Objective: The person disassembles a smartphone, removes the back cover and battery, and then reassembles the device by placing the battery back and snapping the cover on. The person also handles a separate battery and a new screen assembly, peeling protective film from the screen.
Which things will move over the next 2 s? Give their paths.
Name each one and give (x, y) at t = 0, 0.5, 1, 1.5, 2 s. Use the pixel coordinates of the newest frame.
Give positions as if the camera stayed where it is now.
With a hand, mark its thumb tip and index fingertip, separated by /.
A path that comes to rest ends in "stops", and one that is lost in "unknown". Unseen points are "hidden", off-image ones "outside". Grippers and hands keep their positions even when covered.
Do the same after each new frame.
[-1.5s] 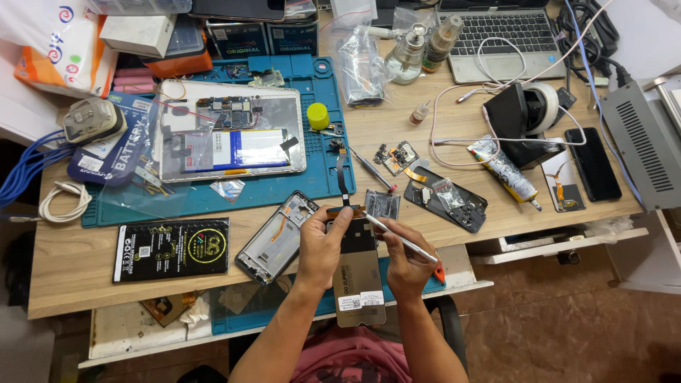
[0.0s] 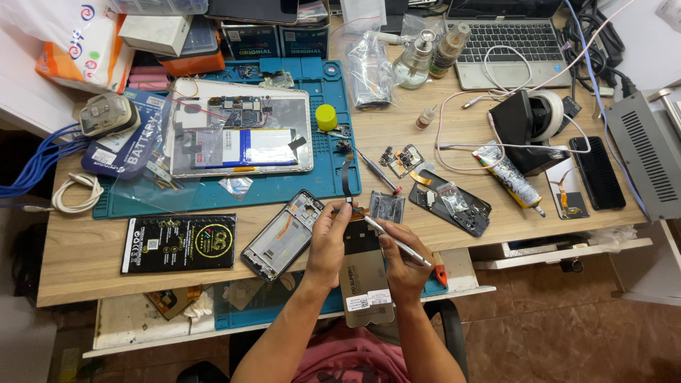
phone screen assembly with flex cable: (364, 273) (365, 274) (361, 271) (338, 272) (331, 274)
silver precision knife: (398, 242) (397, 243) (411, 243) (414, 188) (365, 180)
left hand: (346, 206)/(355, 206) (364, 207)/(365, 209) (351, 208)/(356, 207) (321, 209)/(325, 205) (313, 210)/(316, 207)
right hand: (382, 236)/(384, 227) (380, 235)/(383, 226) (401, 238)/(399, 228) (394, 200)/(404, 202) (362, 189)/(370, 177)

